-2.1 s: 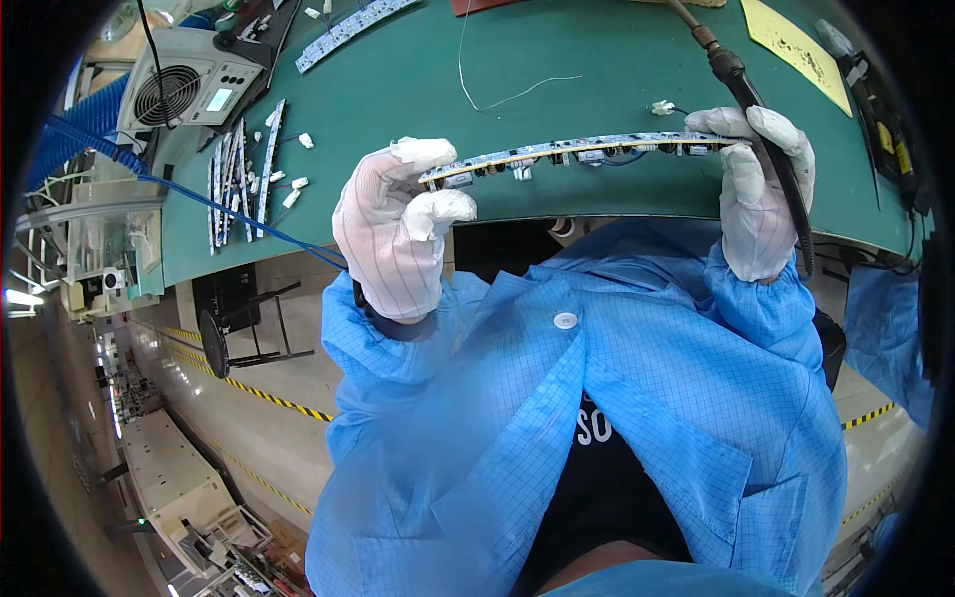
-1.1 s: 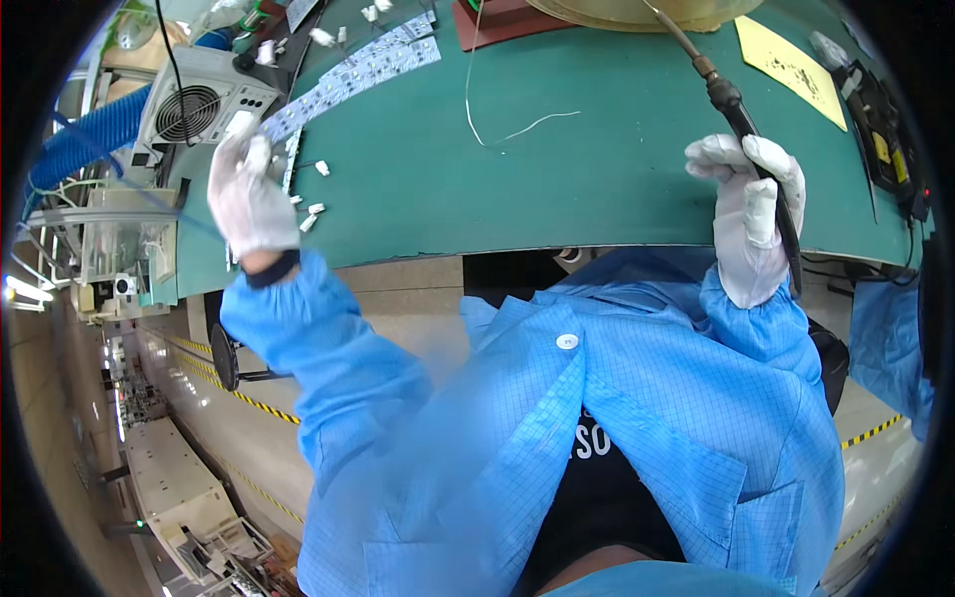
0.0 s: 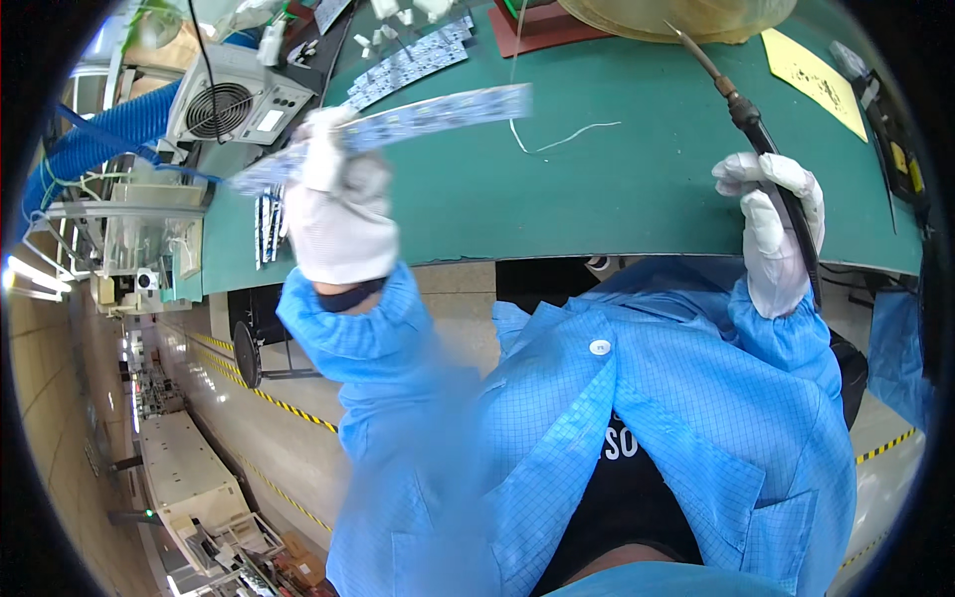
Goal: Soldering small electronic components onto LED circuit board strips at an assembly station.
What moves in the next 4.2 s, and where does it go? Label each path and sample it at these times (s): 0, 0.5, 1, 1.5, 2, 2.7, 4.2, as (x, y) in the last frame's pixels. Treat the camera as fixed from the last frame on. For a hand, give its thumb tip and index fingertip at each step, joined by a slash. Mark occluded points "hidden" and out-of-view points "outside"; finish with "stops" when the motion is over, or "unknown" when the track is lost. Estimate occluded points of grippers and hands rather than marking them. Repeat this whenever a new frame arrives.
black soldering iron: (752, 128) (772, 156) (772, 150) (780, 138) (771, 120) (745, 131) (777, 136)
LED circuit board strip: (380, 128) (628, 175) (626, 178) (618, 171) (609, 182) (600, 185) (607, 173)
left hand: (341, 136)/(345, 120) (575, 143)/(584, 128) (584, 166)/(588, 123) (524, 203)/(488, 135) (497, 231)/(461, 170) (509, 213)/(465, 188) (471, 187)/(466, 153)
right hand: (753, 199)/(762, 161) (727, 244)/(753, 187) (724, 216)/(764, 175) (736, 202)/(781, 152) (748, 194)/(780, 142) (741, 187)/(755, 151) (744, 208)/(779, 160)

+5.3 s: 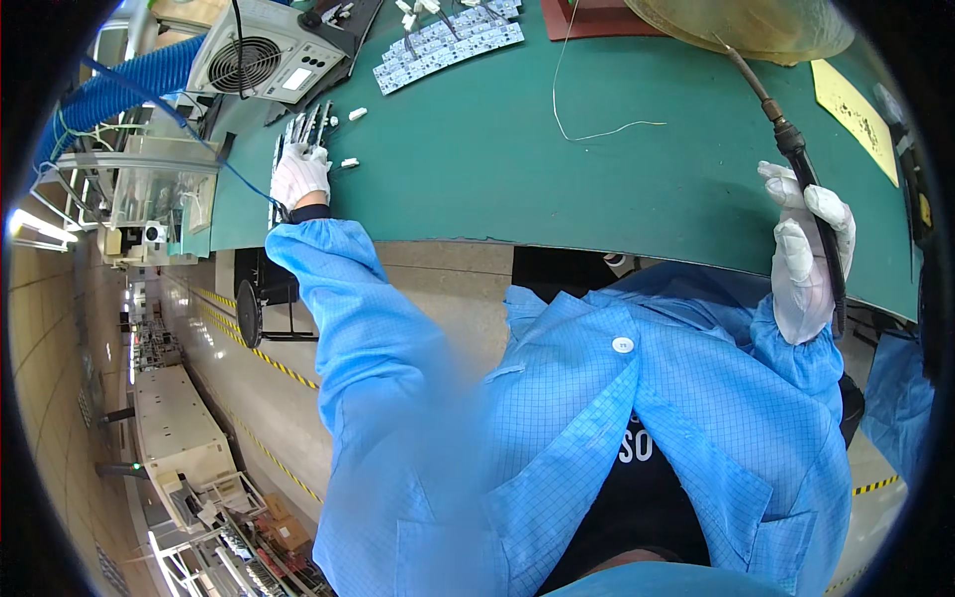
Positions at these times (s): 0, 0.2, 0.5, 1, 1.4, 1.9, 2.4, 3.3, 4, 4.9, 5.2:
black soldering iron: (795, 152) (791, 154) (790, 156) (829, 170) (822, 166) (820, 155) (868, 180) (812, 167) (808, 150) (795, 145) (794, 146)
LED circuit board strip: (309, 149) (301, 150) (325, 130) (603, 135) (602, 179) (604, 156) (578, 133) (623, 155) (638, 174) stops
left hand: (321, 151)/(305, 151) (304, 139)/(294, 134) (307, 116)/(301, 90) (665, 175)/(650, 126) (688, 196)/(674, 141) (670, 161)/(666, 134) (587, 115)/(618, 120) (644, 157)/(629, 104) (573, 218)/(532, 144) (572, 225)/(538, 150) (574, 231)/(535, 153)
right hand: (783, 234)/(806, 194) (782, 228)/(802, 193) (777, 227)/(796, 192) (767, 236)/(831, 188) (784, 234)/(820, 174) (788, 206)/(816, 145) (794, 231)/(866, 191) (757, 227)/(793, 189) (766, 220)/(802, 174) (764, 217)/(793, 168) (768, 216)/(791, 166)

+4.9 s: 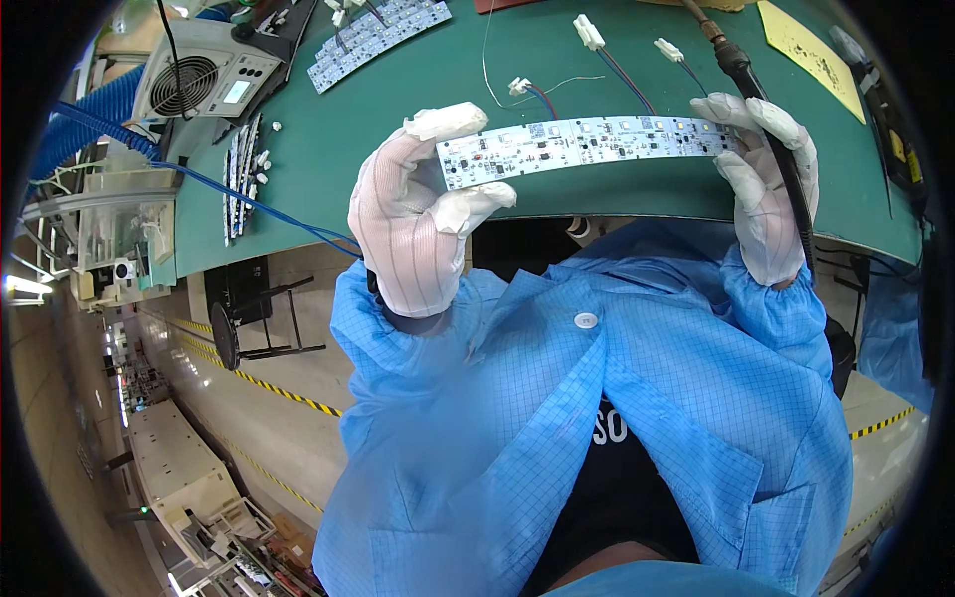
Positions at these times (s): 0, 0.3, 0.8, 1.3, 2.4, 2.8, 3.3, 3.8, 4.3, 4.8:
black soldering iron: (745, 81) (743, 82) (750, 86) (755, 91) (761, 81) (748, 83) (736, 95) (727, 90) (726, 87) (743, 89)
LED circuit board strip: (375, 31) (375, 31) (375, 31) (375, 31) (375, 31) (392, 8) outside hidden hidden hidden
LED circuit board strip: (380, 43) (380, 43) (380, 43) (380, 43) (380, 43) (396, 17) outside hidden hidden hidden
LED circuit board strip: (589, 142) (585, 143) (570, 146) (568, 132) (389, 51) (399, 29) outside hidden hidden hidden
LED circuit board strip: (375, 18) (375, 18) (375, 18) (375, 18) (375, 18) outside outside hidden hidden hidden
LED circuit board strip: hidden hidden hidden hidden (221, 195) (221, 195) (221, 195) (223, 167) (178, 172) (482, 103)
left hand: (503, 191)/(460, 119) (510, 198)/(456, 123) (503, 202)/(453, 128) (464, 166)/(436, 104) (328, 90)/(298, 81) (385, 50)/(344, 45) outside (241, 146)/(236, 152) (207, 160)/(179, 162) (478, 83)/(494, 87)
right hand: (721, 160)/(744, 104) (724, 159)/(743, 103) (722, 160)/(745, 106) (722, 164)/(749, 109) (744, 160)/(767, 114) (740, 162)/(752, 121) (721, 144)/(730, 132) (729, 147)/(731, 129) (729, 140)/(727, 118) (725, 147)/(732, 113)

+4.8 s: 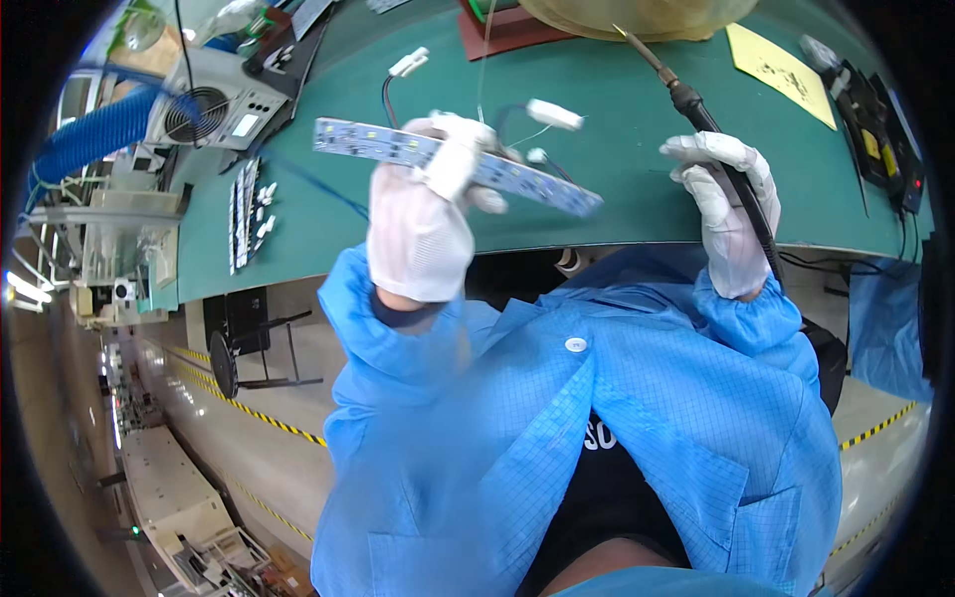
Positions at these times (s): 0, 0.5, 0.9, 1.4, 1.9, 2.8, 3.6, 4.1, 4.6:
black soldering iron: (698, 116) (730, 122) (719, 94) (720, 110) (696, 126) (762, 114) (710, 109) (703, 105) (701, 105)
LED circuit board strip: (460, 160) (585, 219) (602, 277) (567, 258) (547, 240) (511, 210) (568, 174) stops
left hand: (462, 135)/(476, 137) (592, 193)/(587, 195) (614, 250)/(614, 255) (563, 215)/(576, 231) (460, 210)/(505, 184) (472, 184)/(490, 158) (442, 211)/(411, 166) (517, 225)/(461, 173) (533, 208)/(473, 163)
right hand: (684, 173)/(689, 140) (728, 203)/(742, 134) (741, 162)/(707, 68) (744, 162)/(709, 79) (754, 214)/(695, 85) (684, 191)/(719, 145) (666, 199)/(688, 130) (646, 185)/(675, 132) (648, 187)/(681, 141)

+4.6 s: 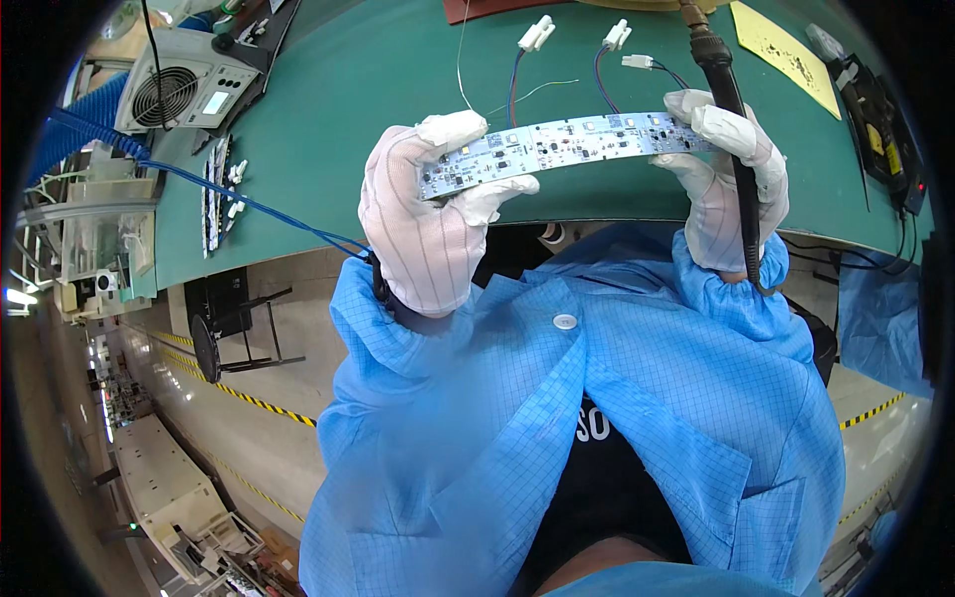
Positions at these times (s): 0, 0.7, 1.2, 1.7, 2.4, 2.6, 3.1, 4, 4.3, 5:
black soldering iron: (721, 79) (728, 75) (714, 81) (754, 75) (754, 84) (754, 83) (754, 89) (726, 68) (713, 69) (697, 69)
LED circuit board strip: (564, 143) (574, 149) (573, 145) (556, 127) (548, 125) (547, 124) (552, 132) (328, 42) (356, 37) (356, 37)
left hand: (525, 179)/(457, 126) (502, 210)/(437, 137) (497, 194)/(439, 136) (428, 165)/(406, 114) (413, 164)/(386, 113) (411, 164)/(386, 114) (416, 166)/(393, 119) (265, 79)/(263, 69) (271, 91)/(260, 89) (161, 171)/(152, 162)
right hand: (655, 162)/(697, 115) (667, 167)/(711, 115) (670, 156)/(698, 116) (704, 156)/(751, 93) (699, 154)/(751, 101) (695, 156)/(746, 105) (685, 160)/(729, 113) (696, 153)/(721, 115) (701, 142)/(707, 108) (685, 144)/(691, 110)

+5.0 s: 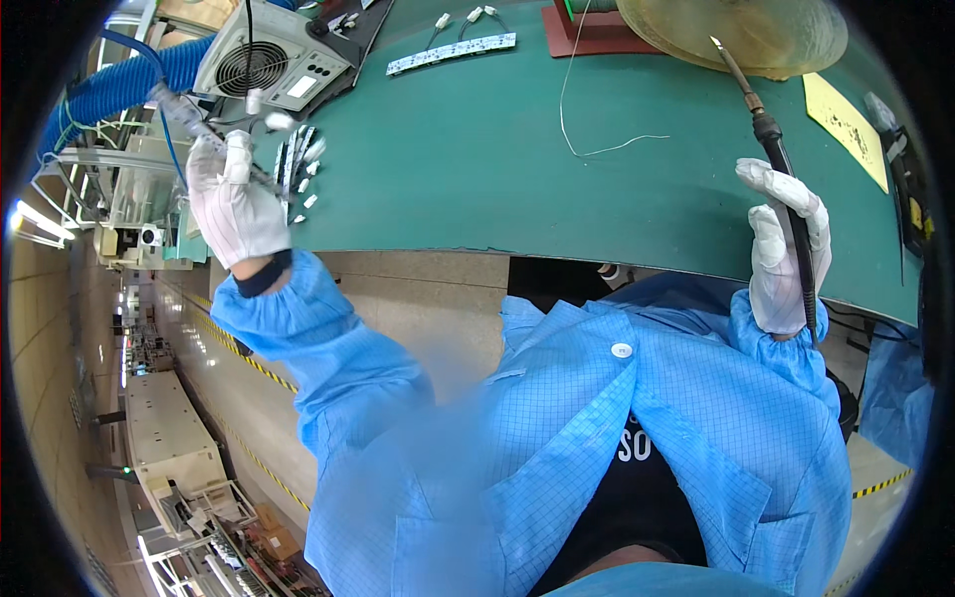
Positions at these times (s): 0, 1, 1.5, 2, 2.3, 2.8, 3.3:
black soldering iron: (773, 145) (809, 179) (810, 179) (811, 180) (818, 178) (822, 171) (812, 163)
LED circuit board strip: (221, 145) (683, 161) (686, 175) (663, 208) (668, 196) (658, 201) (641, 205)
left hand: (254, 142)/(243, 130) (628, 131)/(625, 103) (612, 150)/(623, 99) (698, 188)/(711, 138) (695, 210)/(693, 135) (679, 221)/(659, 163) (681, 242)/(658, 177)
right hand: (755, 211)/(764, 182) (753, 241)/(783, 199) (761, 246)/(792, 211) (758, 254)/(810, 213) (760, 251)/(814, 209) (807, 239)/(828, 166) (806, 257)/(820, 160)

